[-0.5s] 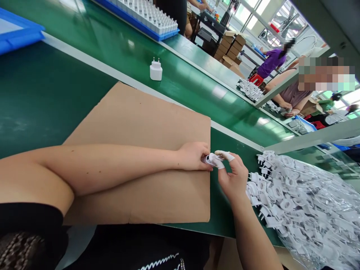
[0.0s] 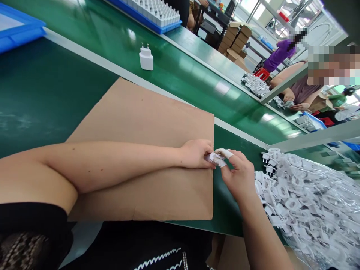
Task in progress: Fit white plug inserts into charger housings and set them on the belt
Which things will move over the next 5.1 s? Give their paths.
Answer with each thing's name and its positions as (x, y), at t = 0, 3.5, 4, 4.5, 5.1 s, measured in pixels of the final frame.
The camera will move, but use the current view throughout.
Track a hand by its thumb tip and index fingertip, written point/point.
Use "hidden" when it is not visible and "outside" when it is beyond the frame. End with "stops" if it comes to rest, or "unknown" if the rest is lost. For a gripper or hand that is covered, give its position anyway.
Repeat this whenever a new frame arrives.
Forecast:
white charger housing: (210, 157) (134, 23) stops
white two-pin plug insert: (214, 157) (130, 6) stops

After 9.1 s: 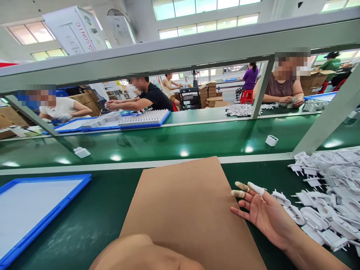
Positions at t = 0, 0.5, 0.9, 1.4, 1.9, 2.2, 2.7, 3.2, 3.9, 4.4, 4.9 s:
white charger housing: (272, 140) (272, 140) (272, 140) (272, 140) (272, 140) (272, 140) (230, 145) (227, 178) (214, 200) stops
white two-pin plug insert: hidden hidden hidden hidden (243, 169) (240, 195) (231, 202) (241, 181) (232, 192) (230, 191) (226, 198)
brown cardboard sheet: (186, 210) (186, 210) (186, 210) (186, 210) (180, 228) (185, 230) (177, 232) stops
right hand: (250, 185)/(239, 184) (242, 190)/(235, 186) (299, 184)/(287, 177) (292, 170)/(290, 163) (247, 174)/(242, 162) (250, 195)/(235, 188) (246, 208)/(234, 203) (243, 193)/(238, 179) (230, 195)/(230, 185) (233, 194)/(230, 179) (237, 201)/(225, 199)

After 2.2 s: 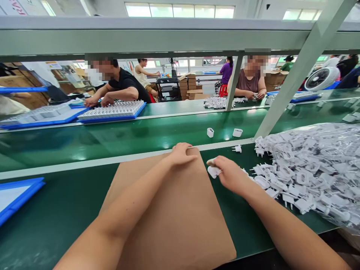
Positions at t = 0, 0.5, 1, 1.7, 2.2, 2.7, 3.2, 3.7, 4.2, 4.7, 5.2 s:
white charger housing: (210, 133) (203, 132) (197, 154) (194, 174) (196, 176) (195, 177) (192, 158) (167, 136) (132, 143) stops
white two-pin plug insert: (213, 172) (206, 180) (213, 161) (205, 169) (203, 169) (201, 175) (197, 156) (159, 146) (129, 138) stops
white charger housing: (237, 133) (237, 133) (237, 133) (237, 133) (237, 133) (237, 133) (237, 133) (237, 133) (191, 154) (195, 178) (190, 178)
white two-pin plug insert: (237, 149) (237, 149) (237, 149) (237, 149) (237, 149) (237, 149) (234, 150) (230, 152) (211, 163) (199, 174) (193, 176)
brown cardboard sheet: (166, 208) (157, 209) stops
left hand: (198, 157)/(193, 146) (208, 137)/(200, 128) (203, 160)/(198, 153) (206, 186)/(201, 170) (204, 184)/(203, 176) (204, 183)/(200, 179) (195, 164)/(193, 157) (176, 138)/(166, 132) (196, 158)/(196, 147) (204, 184)/(204, 177) (205, 184)/(204, 181)
right hand: (219, 170)/(208, 166) (217, 181)/(208, 179) (213, 169)/(210, 159) (202, 171)/(203, 164) (205, 170)/(203, 159) (209, 176)/(200, 176) (218, 155)/(217, 144) (225, 151)/(225, 148) (213, 163)/(213, 160) (212, 175)/(205, 170) (210, 175)/(201, 174)

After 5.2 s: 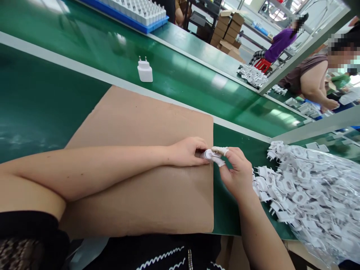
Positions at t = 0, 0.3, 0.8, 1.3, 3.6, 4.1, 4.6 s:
white charger housing: (206, 154) (209, 156) (187, 100) (175, 70) (70, 7) stops
white two-pin plug insert: (210, 154) (213, 156) (192, 101) (177, 64) outside stops

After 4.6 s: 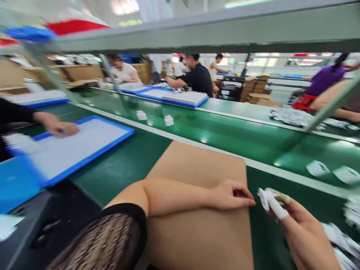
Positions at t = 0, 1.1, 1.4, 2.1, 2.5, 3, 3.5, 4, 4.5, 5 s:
white charger housing: (317, 169) (317, 169) (317, 169) (273, 200) (246, 199) (241, 197) (241, 197) (243, 200) (217, 137) (210, 136)
white two-pin plug insert: hidden (255, 227) (246, 234) (299, 208) (252, 199) (244, 197) (243, 197) (248, 200) (218, 133) (210, 131)
white charger housing: (346, 175) (346, 175) (346, 175) (346, 175) (346, 175) (346, 175) (346, 175) (346, 175) (346, 175) (250, 159)
left hand: (256, 205)/(252, 202) (252, 171)/(250, 167) (271, 160)/(283, 150) (252, 192)/(254, 186) (250, 210)/(248, 201) (248, 208)/(248, 202) (248, 209)/(247, 202) (250, 208)/(249, 200) (219, 139)/(215, 134) (240, 157)/(242, 150)

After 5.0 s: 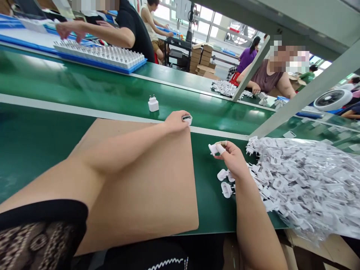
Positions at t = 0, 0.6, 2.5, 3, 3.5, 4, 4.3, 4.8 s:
white charger housing: (187, 120) (196, 158) (177, 109) (162, 102) (127, 86) stops
white two-pin plug insert: (213, 149) (183, 152) (175, 105) (164, 101) (151, 97) (135, 91) stops
white two-pin plug insert: hidden hidden hidden hidden (226, 139) (221, 140) (219, 140) (214, 143)
white two-pin plug insert: hidden hidden hidden hidden (215, 141) (215, 141) (214, 147) (192, 153)
left hand: (188, 124)/(190, 117) (196, 164)/(195, 161) (179, 112)/(173, 106) (179, 107)/(166, 91) (176, 104)/(167, 92) (177, 105)/(173, 94) (178, 106)/(176, 96) (179, 108)/(179, 100)
right hand: (215, 145)/(215, 145) (201, 155)/(193, 151) (250, 178)/(271, 177) (244, 176)/(257, 173) (236, 164)/(238, 154) unknown

